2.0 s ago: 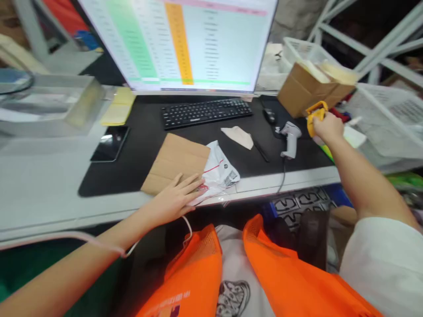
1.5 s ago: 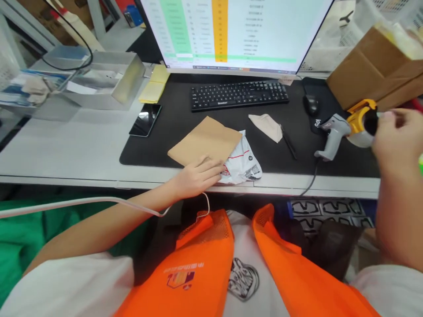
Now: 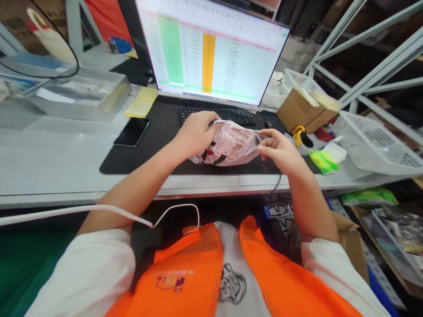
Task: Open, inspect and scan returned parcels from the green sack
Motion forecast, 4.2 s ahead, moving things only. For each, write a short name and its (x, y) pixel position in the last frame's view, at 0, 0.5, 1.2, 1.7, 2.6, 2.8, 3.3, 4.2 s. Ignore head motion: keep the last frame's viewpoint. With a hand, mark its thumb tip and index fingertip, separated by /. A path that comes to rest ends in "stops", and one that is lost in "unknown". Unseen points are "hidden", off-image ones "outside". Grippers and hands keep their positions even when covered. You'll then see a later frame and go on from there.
white plastic mailer parcel: (228, 144) (219, 134) (212, 132) (196, 132) (198, 151) stops
flat brown cardboard sheet: hidden hidden hidden (200, 150) (193, 171) stops
left hand: (220, 124)/(220, 126) (206, 109)/(207, 115) (192, 112)/(192, 117) (176, 110)/(171, 117) (174, 141)/(178, 138) (176, 134)/(178, 131) (184, 138)/(187, 134) (185, 140)/(187, 137)
right hand: (256, 148)/(256, 135) (248, 132)/(252, 113) (235, 101)/(225, 98) (269, 93)/(262, 97) (265, 126)/(271, 122) (264, 126)/(269, 122) (263, 126)/(267, 124) (263, 126)/(266, 124)

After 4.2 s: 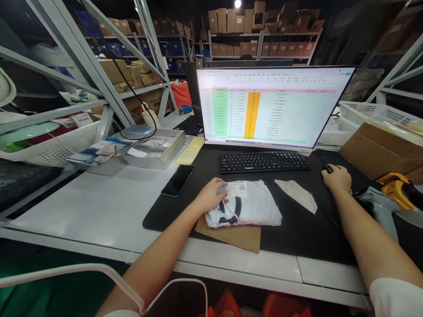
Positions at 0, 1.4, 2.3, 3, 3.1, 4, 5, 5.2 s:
black computer mouse: (331, 169) (342, 169) (341, 163) (345, 172) (345, 172) (338, 168) (341, 167) (343, 167)
left hand: (226, 190)/(228, 185) (227, 192)/(230, 188) (227, 192)/(229, 187) (227, 193)/(229, 187) (226, 194)/(229, 188) (226, 195)/(230, 189) (239, 175)/(238, 168) (245, 169)/(239, 160)
right hand: (324, 169)/(328, 166) (336, 166)/(341, 162) (337, 163)/(343, 157) (300, 156)/(299, 159) (322, 159)/(323, 159) (334, 166)/(339, 163) stops

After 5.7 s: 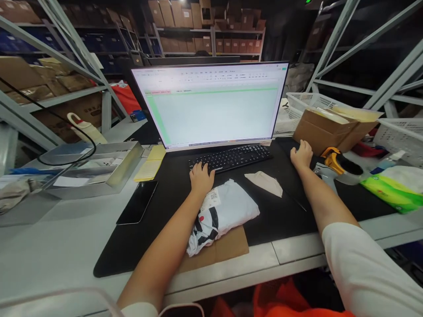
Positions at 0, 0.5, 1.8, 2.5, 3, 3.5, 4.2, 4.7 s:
black computer mouse: (299, 151) (299, 155) (299, 155) (299, 155) (299, 155) (289, 149) (295, 153) (295, 154)

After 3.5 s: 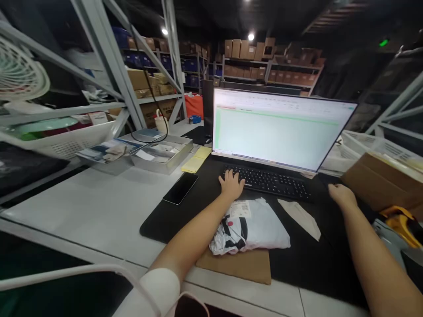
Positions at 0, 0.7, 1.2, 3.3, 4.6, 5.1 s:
white plastic mailer parcel: (250, 226) (250, 226) (250, 226) (236, 223) (234, 226) (228, 224)
gray barcode scanner: (390, 240) (390, 240) (390, 240) outside (409, 255) (414, 254)
black computer mouse: (338, 188) (344, 195) (344, 196) (345, 198) (345, 198) (350, 198)
left hand: (243, 179)/(238, 173) (243, 178)/(239, 173) (244, 179)/(238, 173) (224, 196)/(217, 199) (219, 200)/(214, 200) (221, 203)/(218, 198)
right hand: (328, 184)/(326, 184) (337, 194)/(347, 190) (340, 195)/(346, 191) (407, 259)/(399, 251) (393, 246)/(401, 250) (345, 204)/(345, 204)

